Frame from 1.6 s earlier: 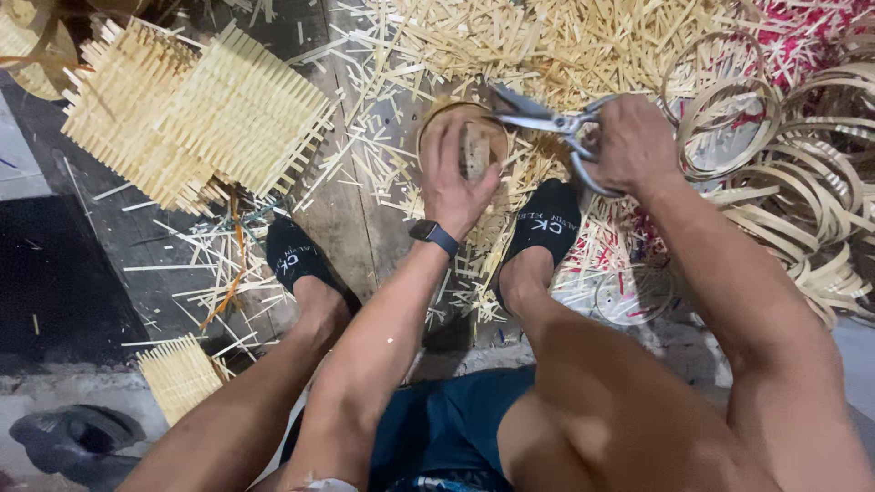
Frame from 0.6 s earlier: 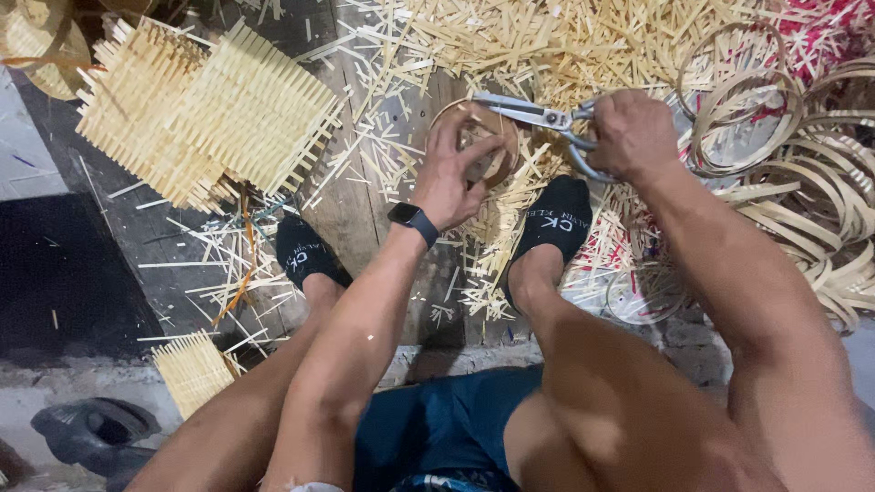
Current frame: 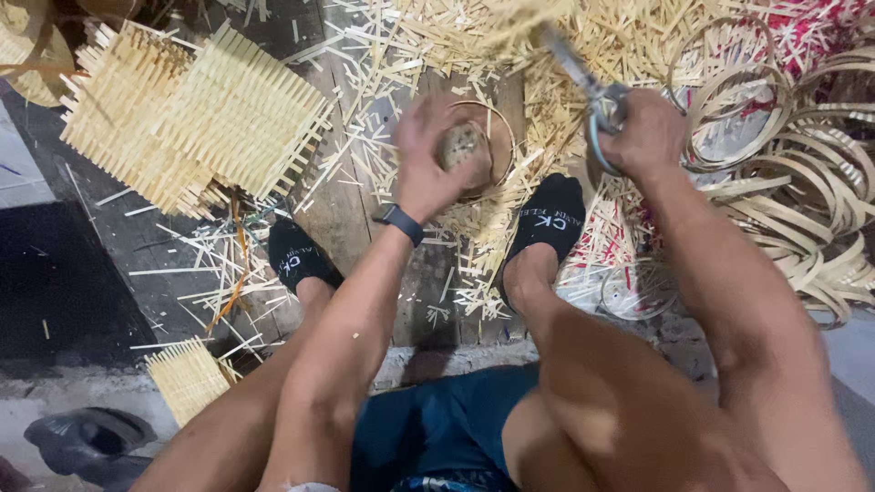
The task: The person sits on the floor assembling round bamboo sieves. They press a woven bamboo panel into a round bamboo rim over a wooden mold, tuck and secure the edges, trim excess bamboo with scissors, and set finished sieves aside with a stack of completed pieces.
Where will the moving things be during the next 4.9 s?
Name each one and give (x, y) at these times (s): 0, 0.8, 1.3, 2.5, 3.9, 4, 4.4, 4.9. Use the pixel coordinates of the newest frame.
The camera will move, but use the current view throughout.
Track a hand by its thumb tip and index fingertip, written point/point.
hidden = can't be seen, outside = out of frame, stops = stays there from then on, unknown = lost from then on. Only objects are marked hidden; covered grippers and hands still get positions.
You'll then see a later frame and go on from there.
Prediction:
large metal scissors: (596, 96) (619, 71) stops
round wooden mold: (468, 148) (478, 154) (470, 135) (505, 136) (449, 139) hidden hidden hidden
woven bamboo panel: (246, 111) (246, 111) (246, 111) (246, 111) (290, 37) (416, 99) (456, 141) (441, 153)
left hand: (469, 158)/(456, 118) (440, 126)/(441, 118) (448, 159)/(449, 153) outside (295, 132)/(300, 76) (388, 166)/(402, 124) (414, 163)/(375, 130) (391, 161)/(366, 141)
right hand: (596, 129)/(614, 111) (516, 145)/(514, 148) (503, 153)/(504, 171) (527, 131)/(509, 113) (536, 120)/(517, 133) (537, 114)/(512, 127) (496, 141)/(501, 130) (626, 106)/(641, 98)

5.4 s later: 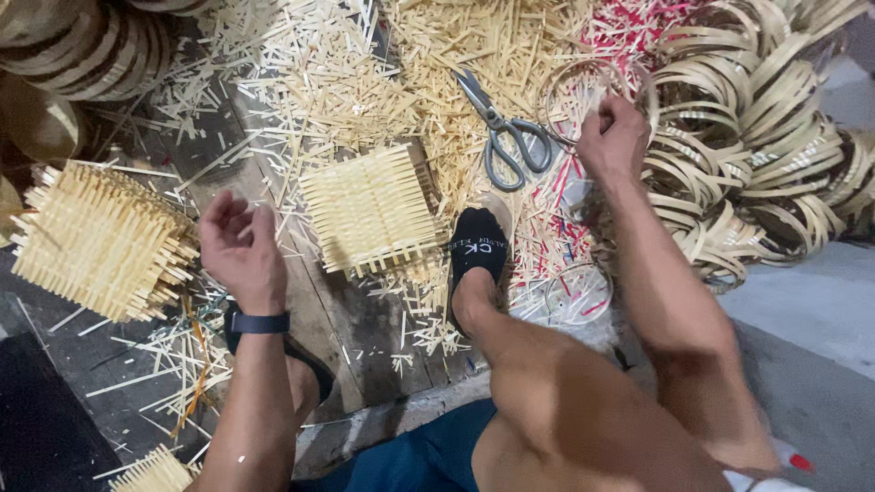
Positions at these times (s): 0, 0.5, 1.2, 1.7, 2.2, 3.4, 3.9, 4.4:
woven bamboo panel: (370, 209) (370, 209) (370, 209) (370, 209) (370, 209) (370, 209) (370, 209) (383, 186)
bamboo rim ring: (602, 107) (471, 298) (340, 188) (377, 221) (375, 188) (380, 190) stops
left hand: (266, 206)/(231, 191) (363, 141)/(415, 232) (231, 170)/(272, 158) (302, 164)/(303, 196) (332, 193)/(325, 184) (339, 199)/(329, 195) (360, 155)/(354, 143) (364, 139)/(364, 148)
right hand: (596, 111)/(596, 110) (432, 252)/(398, 240) (417, 103)/(389, 138) (391, 136)/(409, 168) (409, 169)/(415, 159) (415, 168)/(419, 164) (403, 194)/(413, 210) (396, 232)/(409, 257)

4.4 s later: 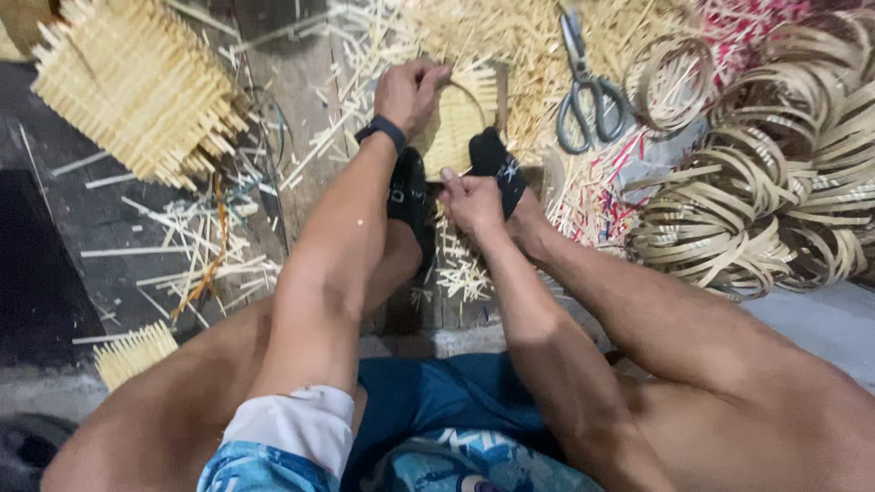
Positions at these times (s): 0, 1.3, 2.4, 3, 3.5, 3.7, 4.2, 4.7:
large metal scissors: (582, 78) (578, 73) (532, 112) (526, 111) (528, 112) (515, 109) (523, 113) (510, 112)
round wooden mold: hidden (431, 145) (447, 123) (450, 130) stops
bamboo rim ring: (444, 127) (431, 147) (443, 121) (447, 128) stops
left hand: (448, 64)/(441, 75) (433, 200)/(428, 176) (469, 146)/(425, 101) (453, 161)/(459, 113) (474, 157)/(468, 111) (467, 168)/(477, 127) (455, 155)/(420, 110) (444, 158)/(469, 114)
right hand: (443, 174)/(449, 203) (568, 132)/(596, 104) (548, 129)/(562, 116) (542, 138)/(564, 118) (536, 137)/(561, 108) (536, 124)/(551, 105) (538, 124)/(556, 114) (517, 138)/(554, 112)

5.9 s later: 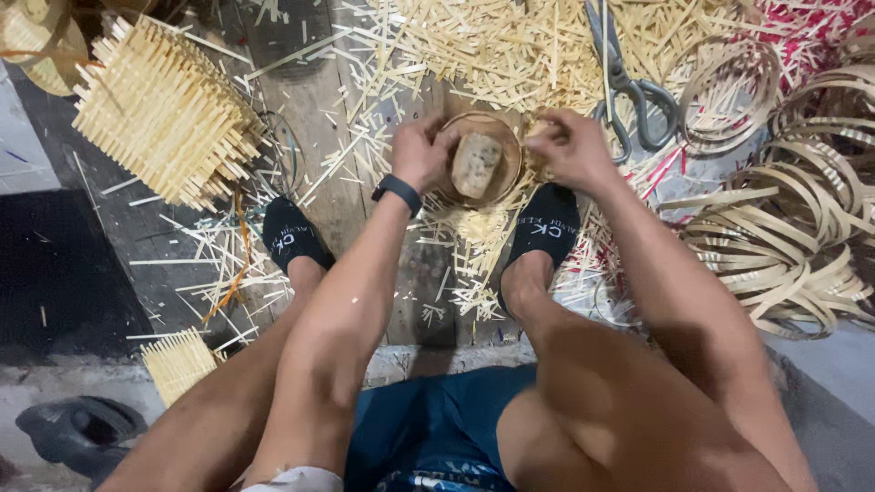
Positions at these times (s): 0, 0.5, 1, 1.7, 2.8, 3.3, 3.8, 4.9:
round wooden mold: (477, 161) (484, 170) (482, 182) (470, 140) (520, 163) (473, 148) (463, 138) (461, 140)
bamboo rim ring: (479, 159) (483, 169) (484, 182) (468, 140) hidden hidden hidden hidden
woven bamboo panel: hidden hidden hidden hidden hidden hidden (124, 86) (172, 97)
left hand: (458, 127)/(448, 109) (460, 140)/(455, 136) (467, 144)/(466, 137) (445, 167)/(446, 171) outside (442, 124)/(429, 107) (240, 144)/(191, 109) (271, 135)/(257, 121)
right hand: (534, 146)/(541, 126) (515, 154)/(527, 144) (512, 156)/(516, 157) (512, 151)/(510, 171) (537, 160)/(527, 148) (489, 134)/(488, 133) (491, 142)/(491, 151) (521, 140)/(512, 150)

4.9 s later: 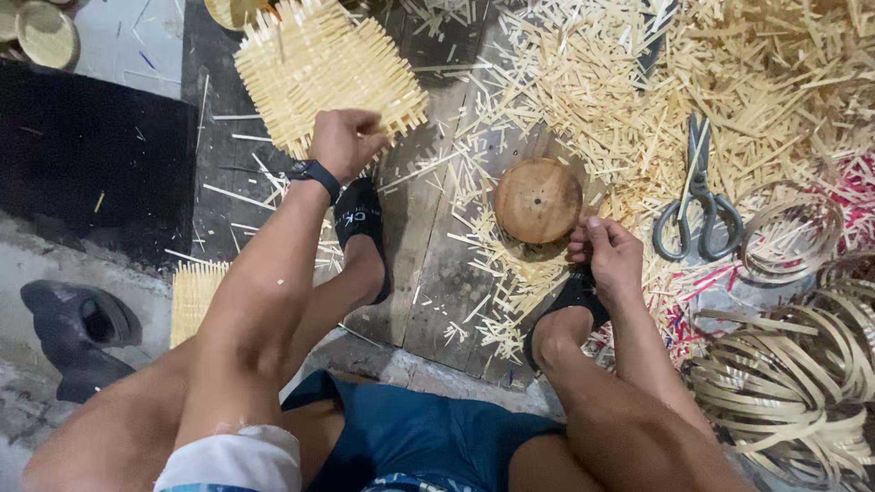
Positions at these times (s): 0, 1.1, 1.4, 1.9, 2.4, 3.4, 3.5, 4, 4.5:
woven bamboo panel: (349, 82) (540, 219) (538, 228) (548, 230) stops
bamboo rim ring: hidden hidden hidden (787, 261) (662, 149) (546, 305) (562, 296) (558, 208) (547, 198)
left hand: (384, 137)/(378, 122) (485, 212)/(476, 203) (475, 217)/(460, 198) (457, 190)/(433, 166) (574, 106)/(614, 111) (539, 120)/(535, 213) (559, 129)/(555, 210) (533, 139)/(518, 162) (512, 131)/(514, 136)
right hand: (592, 220)/(579, 227) (563, 230)/(582, 223) (552, 235)/(571, 225) (737, 265)/(741, 265) (726, 234)/(714, 215) (559, 223)/(570, 223) (556, 223)/(582, 206) (626, 174)/(595, 200) (611, 196)/(618, 185)

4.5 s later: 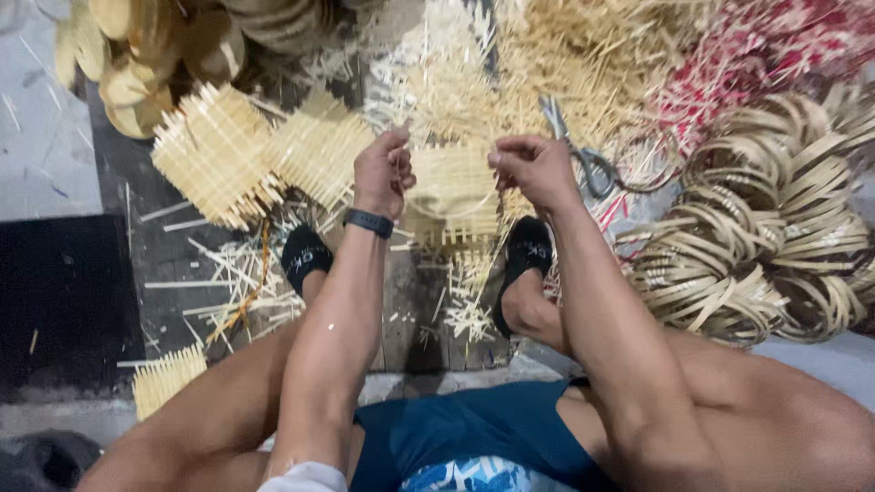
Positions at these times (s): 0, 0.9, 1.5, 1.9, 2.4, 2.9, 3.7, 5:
large metal scissors: (571, 148) (571, 148) (571, 148) (571, 148) (571, 148) (571, 148) (564, 151) (518, 185)
bamboo rim ring: (448, 178) (450, 195) (453, 197) (455, 198) (460, 202) (455, 206) (460, 203) (450, 186)
left hand: (402, 135)/(405, 139) (416, 194)/(407, 189) (419, 197)/(411, 193) (430, 167)/(426, 161) (464, 155)/(461, 158) (466, 165)/(457, 162) (483, 213)/(459, 177) (463, 210)/(448, 174)
right hand: (494, 159)/(496, 150) (486, 187)/(491, 180) (488, 191)/(493, 185) (488, 187)/(494, 181) (450, 236)/(452, 257) (496, 178)/(498, 189) (568, 199)/(588, 171) (534, 200)/(552, 182)

